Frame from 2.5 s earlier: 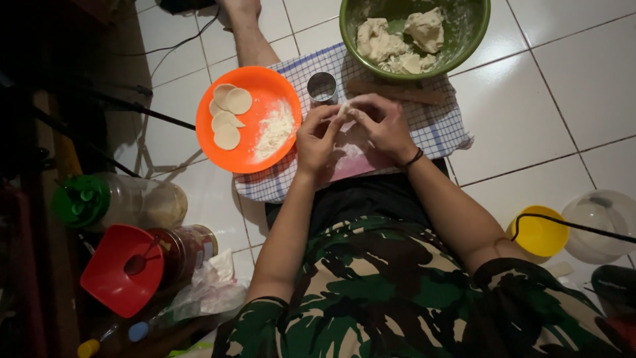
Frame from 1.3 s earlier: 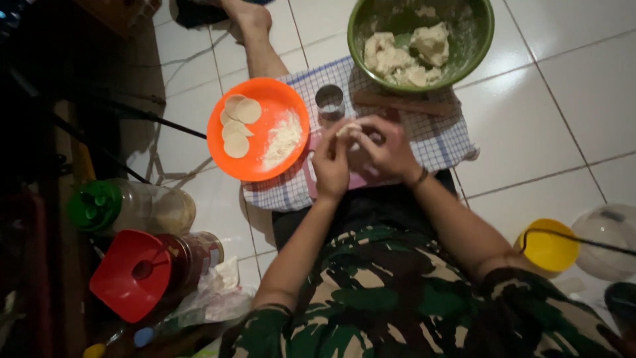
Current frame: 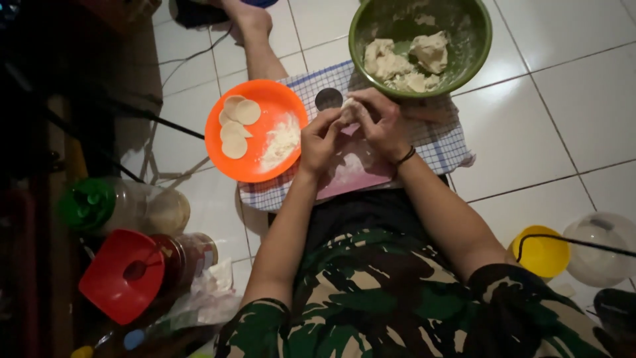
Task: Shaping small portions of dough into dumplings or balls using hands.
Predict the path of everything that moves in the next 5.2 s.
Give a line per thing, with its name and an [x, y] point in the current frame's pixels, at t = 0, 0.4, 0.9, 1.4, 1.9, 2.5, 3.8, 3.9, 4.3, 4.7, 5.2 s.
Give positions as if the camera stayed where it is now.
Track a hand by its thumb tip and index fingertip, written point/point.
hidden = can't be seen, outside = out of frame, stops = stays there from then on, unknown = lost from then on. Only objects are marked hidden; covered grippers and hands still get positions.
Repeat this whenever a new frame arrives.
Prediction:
left hand: [343, 120]/[346, 111] [338, 118]/[340, 114] [335, 117]/[328, 96] [339, 114]/[335, 101] [338, 116]/[337, 107] [341, 115]/[336, 109] [338, 120]/[345, 102] [338, 120]/[345, 103] [331, 116]/[334, 93] [335, 118]/[334, 94] [338, 116]/[337, 105]
right hand: [349, 104]/[347, 96] [343, 113]/[341, 104] [346, 121]/[345, 95] [344, 123]/[347, 85] [347, 121]/[346, 87] [340, 125]/[342, 96] [344, 122]/[347, 85] [346, 123]/[344, 93] [346, 121]/[343, 95] stops

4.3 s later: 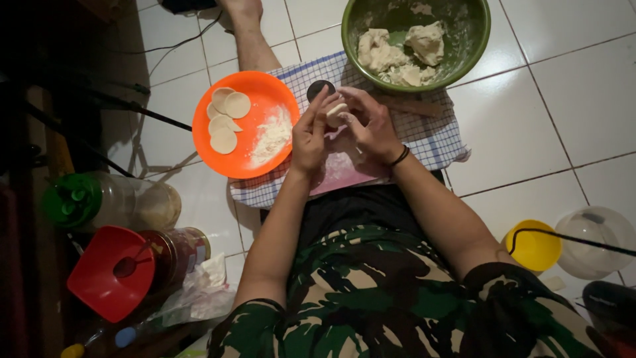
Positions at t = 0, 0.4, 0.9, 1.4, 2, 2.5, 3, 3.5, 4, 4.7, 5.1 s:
small piece of dough: [336, 113] [336, 112] [336, 108] [334, 113] [342, 104] [344, 109] [342, 113] [350, 112] [346, 112] stops
left hand: [323, 110]/[326, 86] [328, 112]/[327, 87] [331, 110]/[330, 98] [340, 116]/[335, 99] [343, 112]/[334, 95] [328, 109]/[310, 89] [313, 107]/[303, 87] [348, 115]/[349, 103] [334, 110]/[341, 101] [333, 106]/[336, 100] [343, 113]/[341, 104]
right hand: [339, 115]/[336, 88] [339, 115]/[335, 89] [337, 112]/[338, 97] [335, 125]/[329, 91] [343, 121]/[338, 90] [341, 123]/[341, 93] [339, 125]/[338, 96] [349, 117]/[341, 107] stops

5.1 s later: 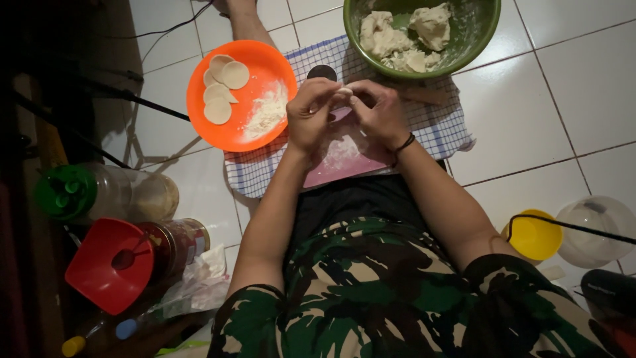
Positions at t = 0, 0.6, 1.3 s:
small piece of dough: [343, 92] [344, 88] [371, 74]
left hand: [343, 95]/[342, 86] [325, 91]/[326, 71] [340, 91]/[332, 91]
right hand: [348, 100]/[342, 91] [354, 99]/[354, 79] [372, 91]/[384, 68]

